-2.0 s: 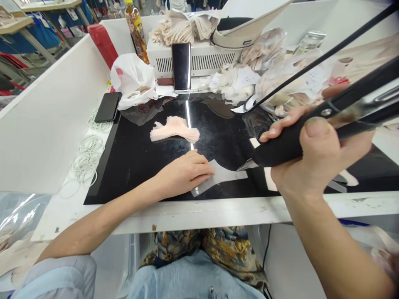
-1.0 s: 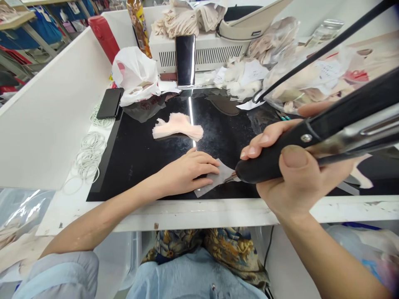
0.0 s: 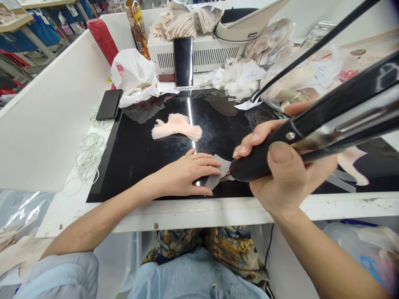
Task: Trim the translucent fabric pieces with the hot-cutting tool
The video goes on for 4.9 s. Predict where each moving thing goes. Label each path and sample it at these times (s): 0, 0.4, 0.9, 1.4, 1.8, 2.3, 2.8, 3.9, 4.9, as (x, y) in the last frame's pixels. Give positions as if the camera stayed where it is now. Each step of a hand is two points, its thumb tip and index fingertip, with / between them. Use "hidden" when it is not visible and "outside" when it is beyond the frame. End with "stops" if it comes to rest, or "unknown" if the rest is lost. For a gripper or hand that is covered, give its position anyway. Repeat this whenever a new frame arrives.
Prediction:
black hot-cutting tool: (321, 129) (313, 135) (305, 146) (354, 122) (364, 111) (380, 103) (375, 105) (394, 101) (376, 48)
translucent fabric piece: (219, 169) (218, 170) (216, 171) (218, 174) (216, 172) (216, 172) (214, 172) (214, 173) (193, 159)
left hand: (212, 194)/(225, 177) (212, 198)/(223, 179) (210, 200)/(225, 179) (217, 193)/(223, 177) (216, 191)/(224, 178) (214, 191)/(223, 180) (214, 192)/(222, 180) (212, 176)/(217, 169) (198, 146)/(193, 149)
right hand: (265, 150)/(294, 114) (261, 161)/(287, 120) (252, 173)/(275, 131) (307, 134)/(345, 97) (291, 136)/(318, 104) (305, 126)/(338, 106) (301, 126)/(332, 102) (310, 128)/(339, 107) (208, 154)/(205, 153)

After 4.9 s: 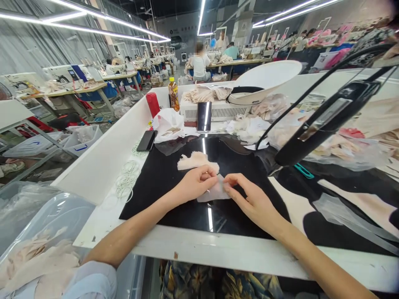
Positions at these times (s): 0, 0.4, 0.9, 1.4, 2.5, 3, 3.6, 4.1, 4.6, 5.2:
translucent fabric piece: (214, 190) (199, 162) (196, 160) (199, 159) hidden hidden hidden hidden hidden hidden
translucent fabric piece: hidden hidden hidden hidden (347, 208) (347, 208) (334, 147) (357, 213) (285, 224) (240, 209)
left hand: (219, 180)/(213, 182) (195, 160)/(193, 153) (192, 157)/(192, 159) (193, 159)/(195, 156) (281, 227)/(283, 219) (285, 230)/(285, 221) (284, 230)/(286, 221) (280, 210)/(287, 216) (279, 213)/(268, 215) (234, 197)/(225, 200)
right hand: (227, 187)/(224, 186) (206, 160)/(204, 162) (201, 158)/(201, 161) (229, 205)/(226, 203) (306, 222)/(296, 222) (315, 212)/(309, 214) (355, 140)/(347, 146) outside/(398, 219) (309, 221)/(297, 221) (264, 215)/(258, 208)

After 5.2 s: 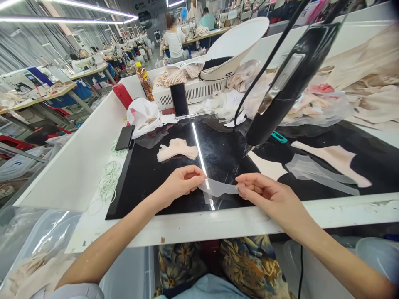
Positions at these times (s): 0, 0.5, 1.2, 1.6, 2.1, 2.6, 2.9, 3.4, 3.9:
translucent fabric piece: (215, 188) (210, 188) (194, 193) (206, 182) (209, 181) stops
translucent fabric piece: (309, 169) (309, 169) (309, 169) (309, 169) (309, 169) (301, 164) (303, 159) (349, 137) (256, 177)
left hand: (208, 178)/(203, 182) (202, 176)/(199, 178) (193, 179)/(191, 182) (198, 169)/(199, 166) (195, 171)/(194, 167) (195, 172)/(195, 168) (195, 173)/(196, 170) (196, 173)/(196, 170) (203, 180)/(205, 177)
right hand: (237, 188)/(235, 182) (234, 190)/(231, 187) (230, 221)/(215, 220) (236, 193)/(229, 188) (315, 189)/(309, 182) (305, 171)/(296, 165) (294, 167)/(284, 166) (395, 123)/(373, 127) (261, 171)/(259, 179)

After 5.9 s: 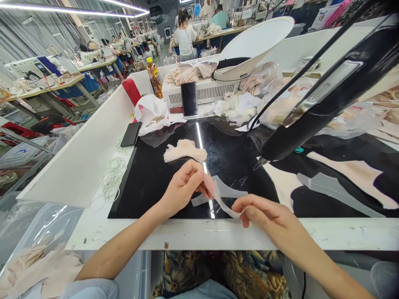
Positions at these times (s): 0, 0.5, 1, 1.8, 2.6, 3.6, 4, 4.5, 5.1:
black hot-cutting tool: (330, 96) (330, 96) (330, 96) (330, 96) (330, 96) (330, 96) (330, 96) (330, 96) (300, 118)
translucent fabric piece: (216, 195) (225, 202) (231, 203) (218, 186) (215, 188) (216, 189) (219, 190) (222, 188) (227, 195)
left hand: (207, 171)/(201, 180) (210, 197)/(213, 204) (226, 194)/(222, 185) (211, 186)/(208, 183) (210, 190)/(205, 194) (209, 188)/(211, 189) (215, 196)/(218, 194) (214, 196)/(219, 194) (214, 200)/(220, 201)
right hand: (240, 205)/(235, 213) (232, 199)/(224, 199) (236, 194)/(234, 201) (229, 184)/(222, 182) (223, 188)/(219, 184) (222, 188)/(219, 184) (222, 187)/(218, 183) (235, 188)/(227, 179) (276, 121)/(294, 102)

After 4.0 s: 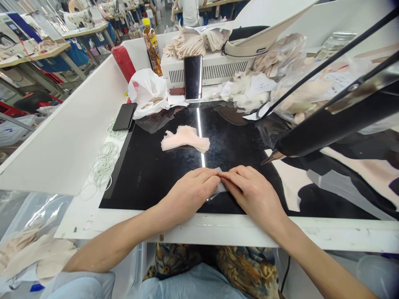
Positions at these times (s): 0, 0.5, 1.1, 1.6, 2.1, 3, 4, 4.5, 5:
black hot-cutting tool: (343, 115) (343, 115) (355, 100) (320, 95) (318, 94) (309, 99) (337, 97) outside outside
translucent fabric piece: (219, 183) (224, 182) (229, 189) (231, 190) (230, 189) (230, 188) (229, 187) (229, 185) (238, 190)
left hand: (215, 189)/(218, 187) (214, 189)/(219, 187) (213, 194)/(220, 195) (215, 192)/(219, 191) (217, 193)/(220, 190) (218, 193)/(220, 190) (217, 194)/(221, 190) (211, 193)/(221, 189) (233, 198)/(234, 185)
right hand: (223, 180)/(218, 176) (237, 182)/(230, 172) (315, 104)/(349, 77) (250, 133)/(276, 111) (247, 131)/(275, 104) (245, 133)/(268, 112) (268, 128)/(295, 104) (326, 160)/(368, 122) (335, 156)/(385, 135)

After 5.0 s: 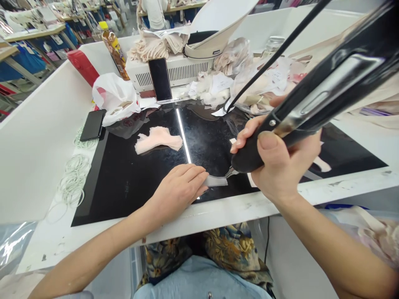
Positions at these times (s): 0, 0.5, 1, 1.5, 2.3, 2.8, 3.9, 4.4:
black hot-cutting tool: (315, 98) (326, 94) (313, 103) (327, 103) (336, 102) (340, 105) (282, 132) (203, 138)
translucent fabric piece: (210, 180) (217, 181) (219, 184) (219, 184) (217, 183) (217, 182) (196, 182) (186, 188)
left hand: (206, 188)/(207, 176) (216, 185)/(215, 181) (217, 186)/(217, 184) (212, 190)/(218, 184) (216, 193)/(221, 185) (216, 194)/(221, 185) (181, 200)/(181, 183) (177, 202)/(177, 197)
right hand: (254, 138)/(279, 118) (254, 139)/(280, 121) (246, 149)/(267, 128) (254, 147)/(278, 125) (259, 149)/(280, 130) (260, 150)/(283, 134) (243, 156)/(259, 128) (176, 167)/(191, 132)

